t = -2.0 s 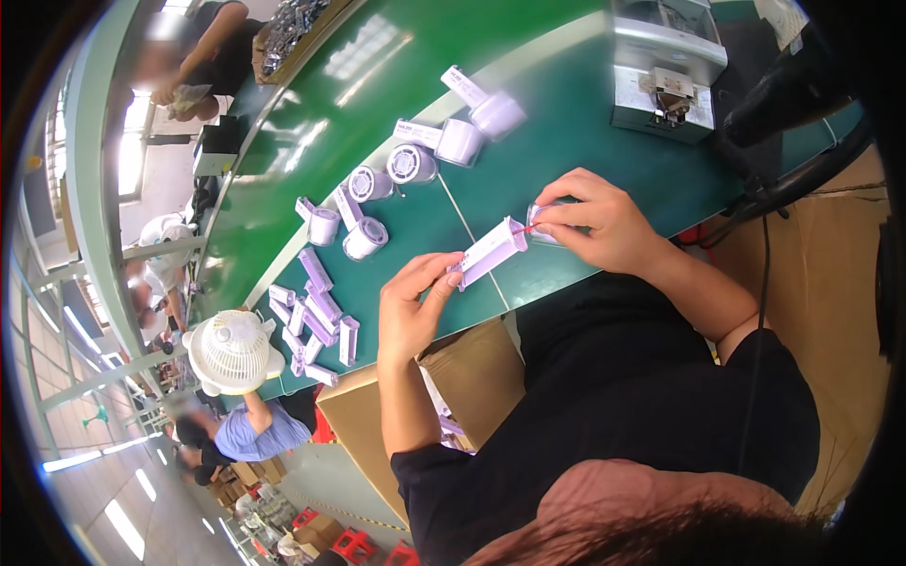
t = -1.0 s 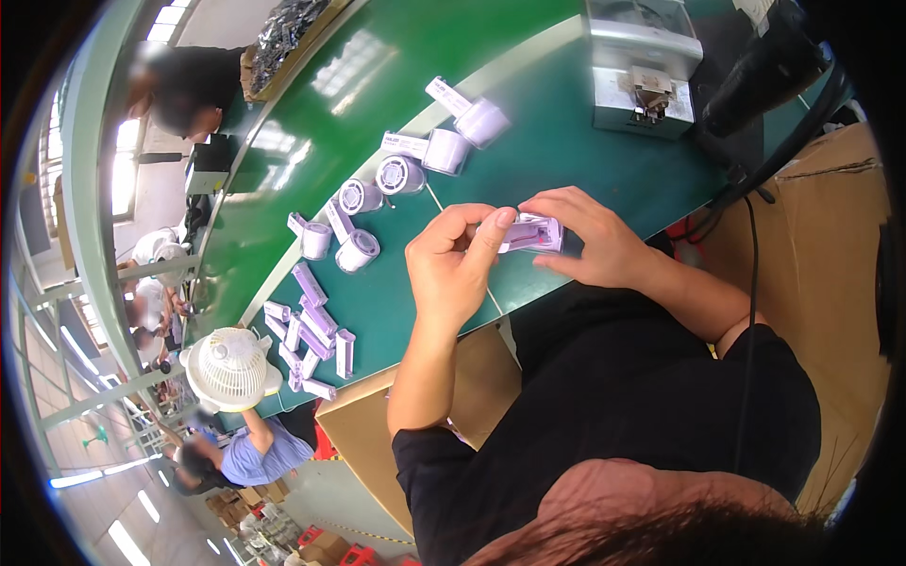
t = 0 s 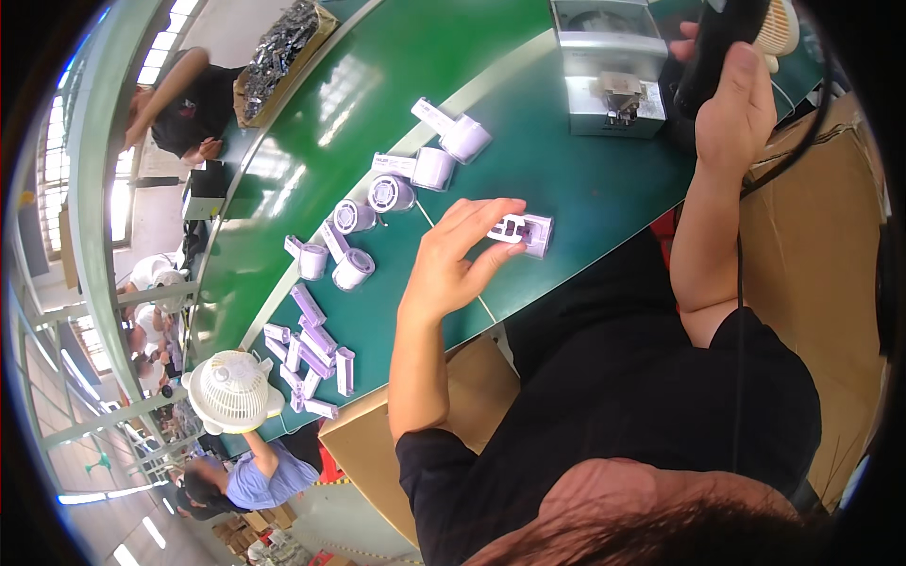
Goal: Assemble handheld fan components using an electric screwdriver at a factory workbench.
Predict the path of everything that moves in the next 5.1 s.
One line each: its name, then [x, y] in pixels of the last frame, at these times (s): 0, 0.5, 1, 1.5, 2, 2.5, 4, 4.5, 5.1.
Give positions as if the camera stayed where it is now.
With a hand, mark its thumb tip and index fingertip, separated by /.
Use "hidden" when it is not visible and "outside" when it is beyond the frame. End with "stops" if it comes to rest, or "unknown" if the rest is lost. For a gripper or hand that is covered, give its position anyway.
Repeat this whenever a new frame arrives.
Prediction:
black electric screwdriver: [722, 42] [711, 11] [660, 6] [620, 19] [394, 96] [403, 102] [553, 78] [688, 46] [713, 67]
purple fan handle: [510, 229] [512, 215] [524, 209] [526, 205] [522, 205] [515, 217] [533, 192] [509, 159] [444, 96]
purple fan head: [538, 235] [531, 242] [535, 241] [535, 240] [532, 242] [531, 247] [531, 246] [530, 217] [481, 148]
left hand: [520, 247]/[520, 208] [482, 194]/[534, 210] [496, 184]/[542, 207] [494, 180]/[540, 208] [492, 179]/[539, 207] [491, 191]/[538, 218] [492, 170]/[545, 204] [522, 185]/[499, 159] [514, 166]/[420, 98]
right hand: [748, 51]/[709, 26] [818, 76]/outside outside unknown

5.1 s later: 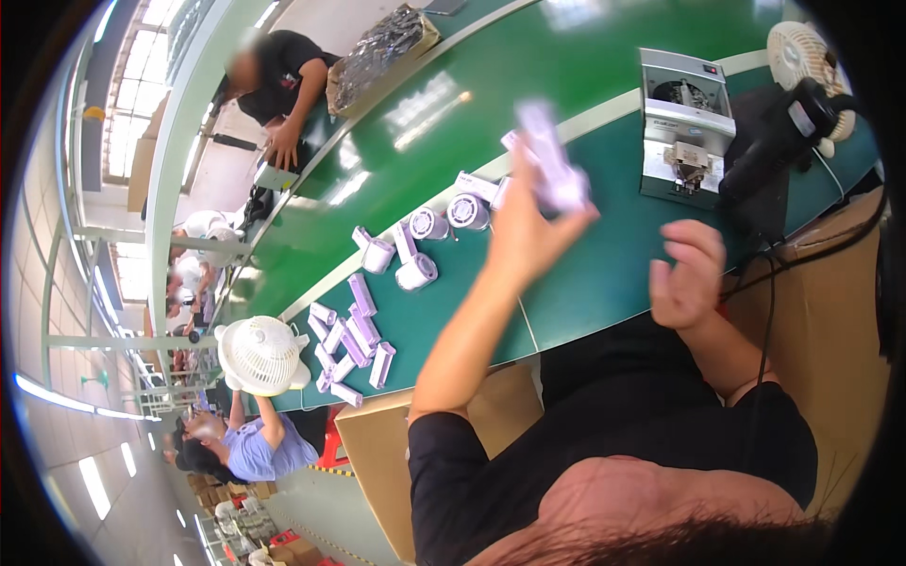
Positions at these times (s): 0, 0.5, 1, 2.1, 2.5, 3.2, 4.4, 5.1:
purple fan handle: [539, 134] [432, 95] [461, 95] [397, 126] hidden hidden hidden hidden
purple fan head: [565, 190] [457, 118] [490, 122] [407, 147] [407, 147] hidden hidden hidden
purple fan handle: [362, 293] [362, 293] [362, 293] [362, 293] [362, 293] [362, 293] [490, 320] [502, 304]
purple fan head: [469, 212] [469, 212] [469, 212] [469, 212] [469, 212] [462, 215] [543, 288] [553, 289]
purple handheld fan: [511, 141] [511, 141] [536, 170] [518, 148] [516, 81] [477, 118] stops
left hand: [588, 211]/[518, 131] [476, 120]/[418, 98] [507, 122]/[481, 96] [405, 143]/[385, 134] [373, 221]/[361, 208] [362, 331]/[357, 323] [483, 338]/[475, 317] [497, 323]/[477, 296]
right hand: [661, 256]/[668, 241] [579, 234]/[573, 202] [556, 202]/[537, 167] [540, 178]/[530, 139] [536, 107]/[537, 69] [477, 229]/[447, 211] [538, 292]/[535, 284] [550, 303]/[545, 292]

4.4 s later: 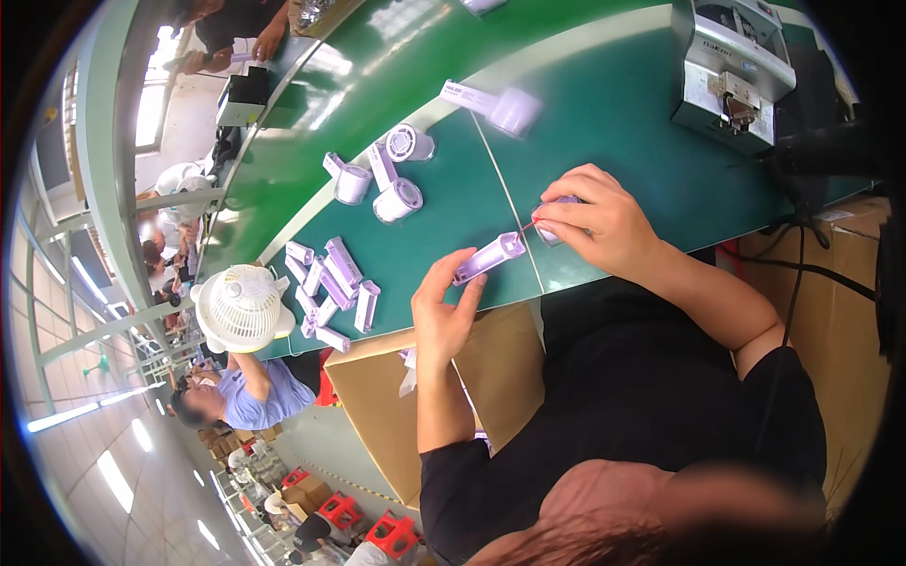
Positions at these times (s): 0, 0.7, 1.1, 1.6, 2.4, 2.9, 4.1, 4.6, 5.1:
black electric screwdriver: [835, 149] [835, 149] [835, 149] [835, 149] hidden hidden [755, 58] [735, 59] [829, 91]
purple fan handle: [488, 258] [504, 247] [534, 239] [549, 228] [620, 170] [643, 162] [643, 166] [649, 160] [627, 126]
purple fan head: [555, 222] [568, 224] [575, 229] [581, 227] [636, 213] [644, 204] [643, 206] [633, 204] [631, 185]
left hand: [479, 276]/[470, 251] [498, 264]/[475, 232] [530, 255]/[516, 208] [551, 242]/[555, 191] [618, 167]/[647, 166] [641, 154]/[665, 166] [634, 155]/[658, 169] [645, 145]/[661, 173] [629, 131]/[630, 137]
right hand: [548, 227]/[545, 216] [562, 241]/[557, 227] [590, 253]/[570, 206] [608, 234]/[610, 183] unknown

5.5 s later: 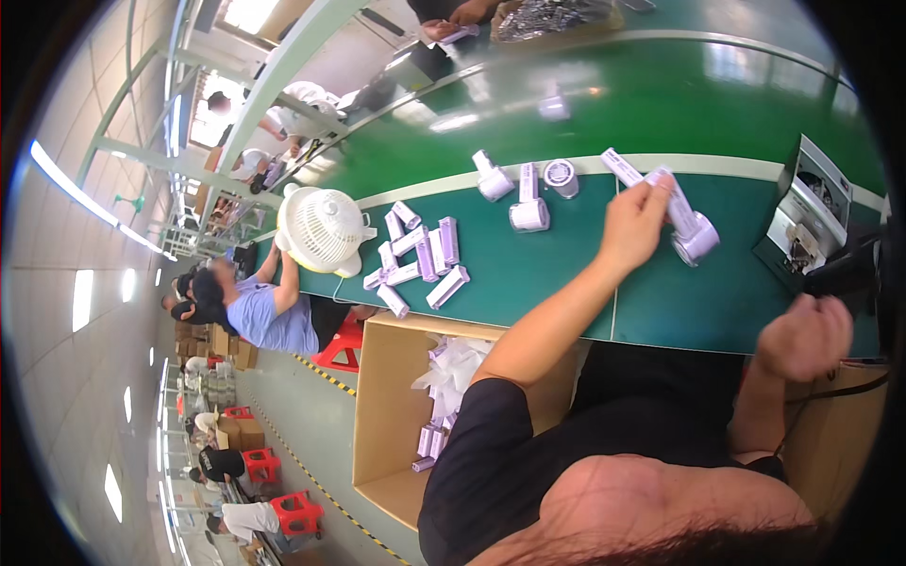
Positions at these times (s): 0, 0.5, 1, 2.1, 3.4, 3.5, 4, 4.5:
purple fan handle: [672, 201] [663, 104] [707, 85] hidden hidden hidden hidden hidden
purple fan head: [695, 239] [690, 151] [707, 104] hidden hidden hidden hidden [690, 123]
purple fan handle: [447, 286] [447, 286] [447, 286] [548, 274] [590, 295] [595, 291] [602, 290] [620, 296]
purple fan head: [562, 177] [562, 177] [562, 177] [638, 288] [629, 294] [629, 293] [642, 300] [637, 302]
left hand: [665, 179]/[669, 203] [578, 169]/[583, 164] [446, 259]/[443, 252] [538, 289]/[540, 264] [574, 305]/[578, 285] [577, 311]/[579, 286] [594, 310]/[594, 279] [615, 316]/[623, 286]
right hand: [801, 278]/[828, 279] [676, 163]/[696, 152] [677, 102]/[701, 93] [647, 311]/[645, 289] [624, 305]/[623, 295] [625, 304]/[625, 294] [632, 317]/[644, 277] [633, 327]/[641, 270]

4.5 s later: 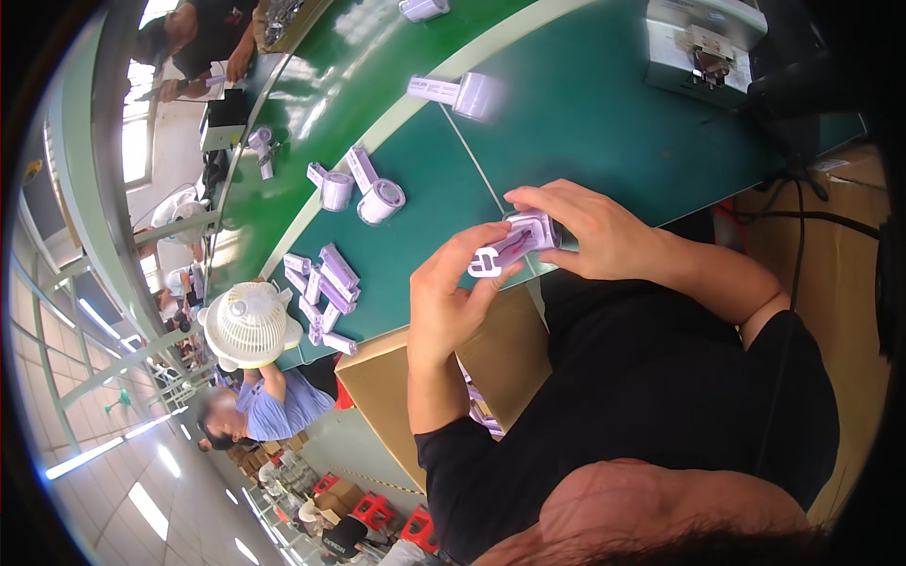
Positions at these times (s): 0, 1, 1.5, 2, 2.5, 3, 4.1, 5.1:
black electric screwdriver: [807, 88] hidden hidden hidden outside outside hidden [827, 77]
purple fan handle: [503, 249] [524, 255] [615, 147] [619, 137] [628, 131] [624, 144] [566, 148] outside
purple fan head: [534, 231] [550, 238] [614, 169] [616, 170] [621, 167] [620, 175] [577, 196] outside
left hand: [516, 264]/[502, 230] [492, 237]/[543, 219] [576, 106]/[616, 130] [586, 96]/[622, 134] [587, 87]/[621, 133] [578, 102]/[618, 135] [603, 126]/[596, 134] [415, 163]/[408, 146]

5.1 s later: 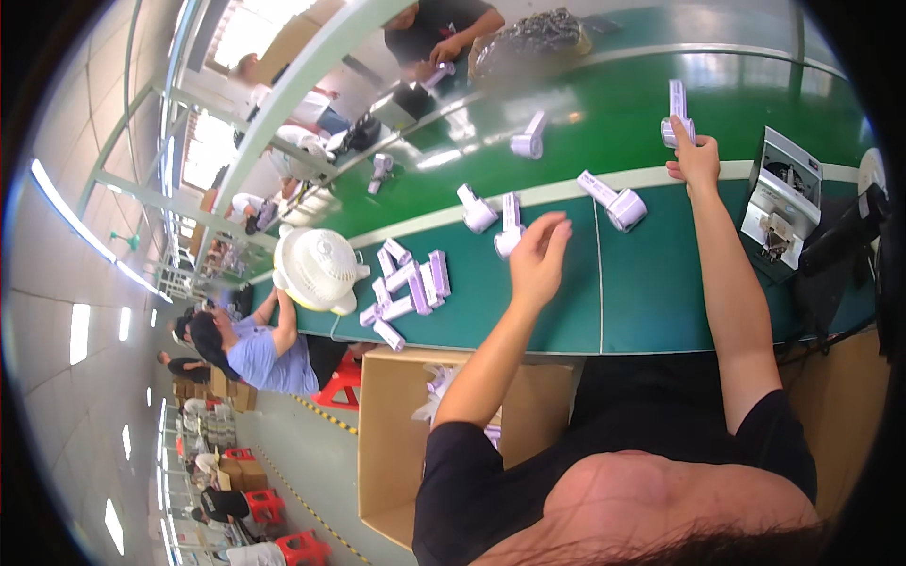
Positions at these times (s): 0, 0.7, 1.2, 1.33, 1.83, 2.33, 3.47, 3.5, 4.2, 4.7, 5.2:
purple handheld fan: [617, 204] [617, 204] [617, 204] [617, 204] [610, 209] [592, 219] stops
purple handheld fan: [477, 211] [477, 211] [477, 211] [477, 211] [475, 214] [467, 240] stops
left hand: [563, 230]/[562, 217] [526, 279]/[524, 273] [525, 281]/[523, 274] [522, 282]/[519, 272] [482, 229]/[472, 199] [470, 261]/[471, 227] [809, 424]/[818, 418] [810, 428]/[822, 421] [840, 446]/[827, 434] [841, 444]/[829, 425] [836, 446]/[824, 424]
right hand: [667, 120]/[688, 137] [655, 143]/[655, 141] [652, 146]/[653, 146] [646, 147]/[649, 148] [607, 175]/[616, 180] [590, 196]/[592, 196] stops

